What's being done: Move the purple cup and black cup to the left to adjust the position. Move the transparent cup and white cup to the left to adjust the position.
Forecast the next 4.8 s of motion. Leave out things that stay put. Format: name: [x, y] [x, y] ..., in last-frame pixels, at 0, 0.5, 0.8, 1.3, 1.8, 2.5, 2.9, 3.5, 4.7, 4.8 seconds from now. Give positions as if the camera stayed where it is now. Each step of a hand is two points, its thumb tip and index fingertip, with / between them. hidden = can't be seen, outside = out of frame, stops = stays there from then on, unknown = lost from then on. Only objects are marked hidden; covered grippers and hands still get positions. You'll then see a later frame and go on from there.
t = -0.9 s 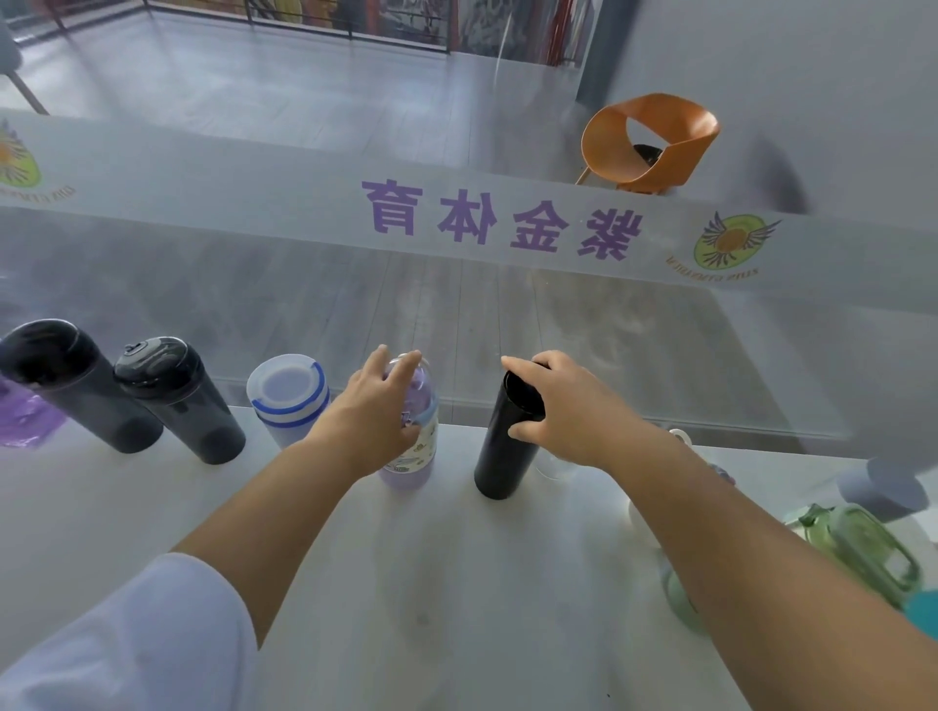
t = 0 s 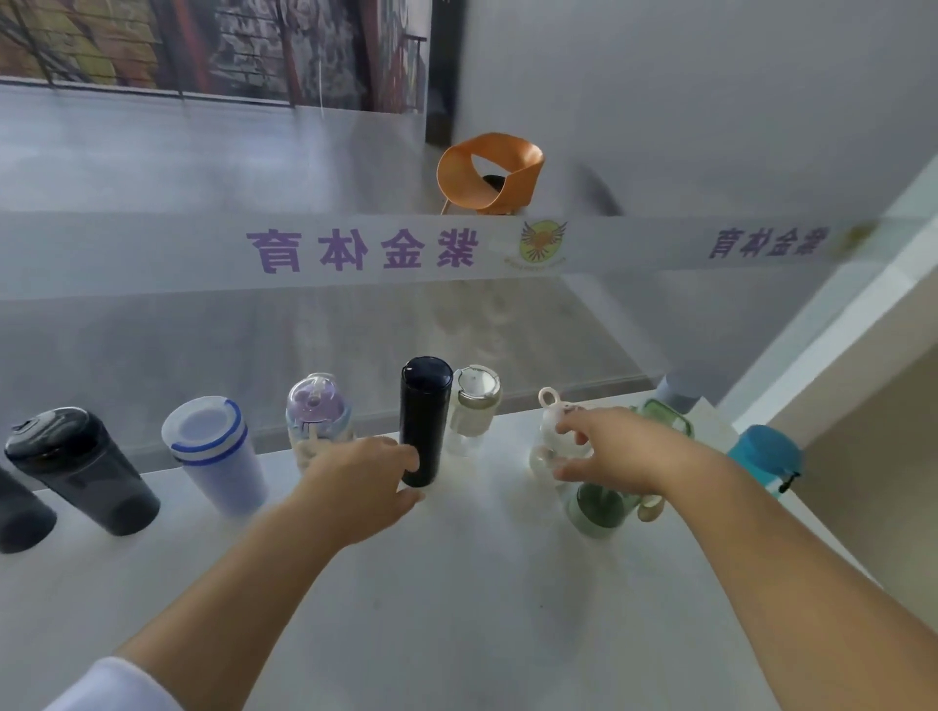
transparent cup with cream sleeve: [472, 406] [472, 406] [472, 406] [488, 394] [486, 404] [501, 419] [502, 420] [512, 413] [496, 419] [496, 419]
white bottle with ring loop: [554, 443] [554, 443] [554, 443] [553, 446] [554, 445] [560, 420] [562, 415] [573, 406] stops
green bottle: [619, 484] [619, 484] [619, 484] [619, 484] [619, 484] [619, 484] [619, 484] [619, 484] [636, 466] [635, 466]
clear bottle with grey lid: [667, 399] [667, 399] [667, 399] [667, 399] [667, 399] [667, 399] [667, 399] [667, 399] [662, 418] [661, 417]
left hand: [430, 477]/[423, 454] [511, 427]/[498, 408] [523, 405]/[509, 377] [514, 397]/[494, 356] [504, 401]/[492, 370] [519, 417]/[514, 376] [523, 421]/[517, 379] [553, 393]/[538, 368] [706, 446]/[667, 388] [703, 447]/[667, 388]
right hand: [549, 463]/[549, 418] [616, 394]/[605, 361] [613, 393]/[591, 365] [579, 428]/[551, 405] [571, 437]/[562, 414] [578, 402]/[564, 394] [577, 397]/[564, 393] [606, 380]/[592, 352] [693, 413]/[665, 365] [691, 410]/[664, 367]

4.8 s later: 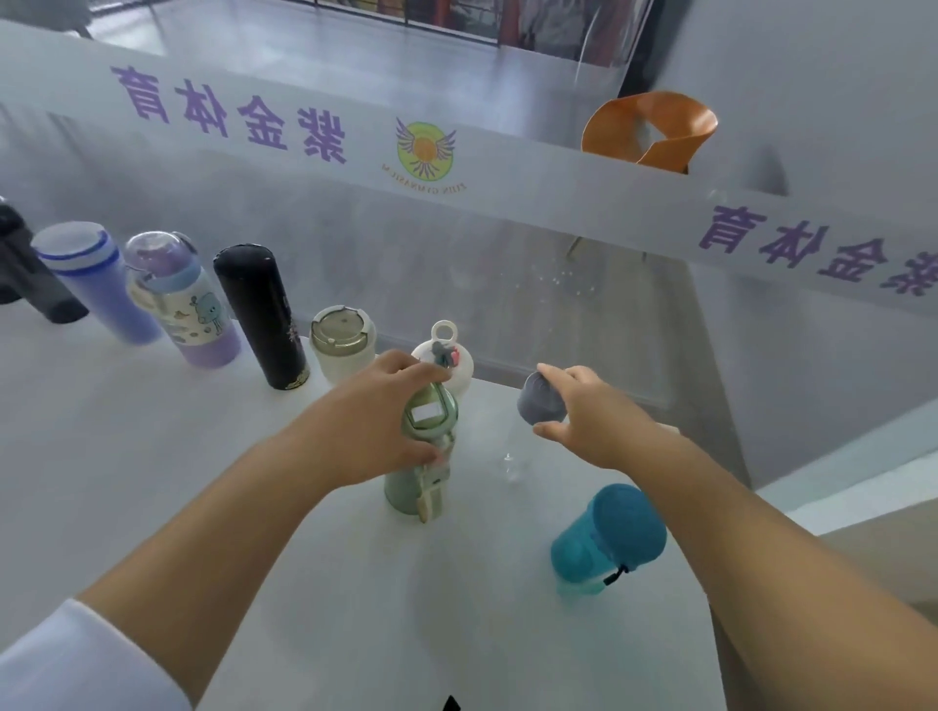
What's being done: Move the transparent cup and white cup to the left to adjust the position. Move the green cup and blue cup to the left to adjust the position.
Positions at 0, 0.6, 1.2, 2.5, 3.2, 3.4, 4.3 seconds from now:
green bottle: [422, 452] [501, 425] [542, 387] [546, 379] stops
clear bottle with grey lid: [529, 425] [596, 435] [624, 413] [632, 428] stops
teal blue bottle: [607, 537] [607, 537] [607, 537] [607, 537] [583, 536] [611, 538] [671, 461]
left hand: [447, 452]/[456, 367] [529, 429]/[542, 349] [564, 379]/[579, 307] [558, 373]/[561, 334] [544, 492]/[541, 466] [561, 492]/[559, 465] [593, 474]/[594, 448]
right hand: [531, 422]/[540, 361] [593, 423]/[604, 388] [626, 394]/[637, 352] [658, 403]/[679, 356] [604, 537]/[616, 477] [644, 536]/[647, 476] [701, 438]/[714, 402]

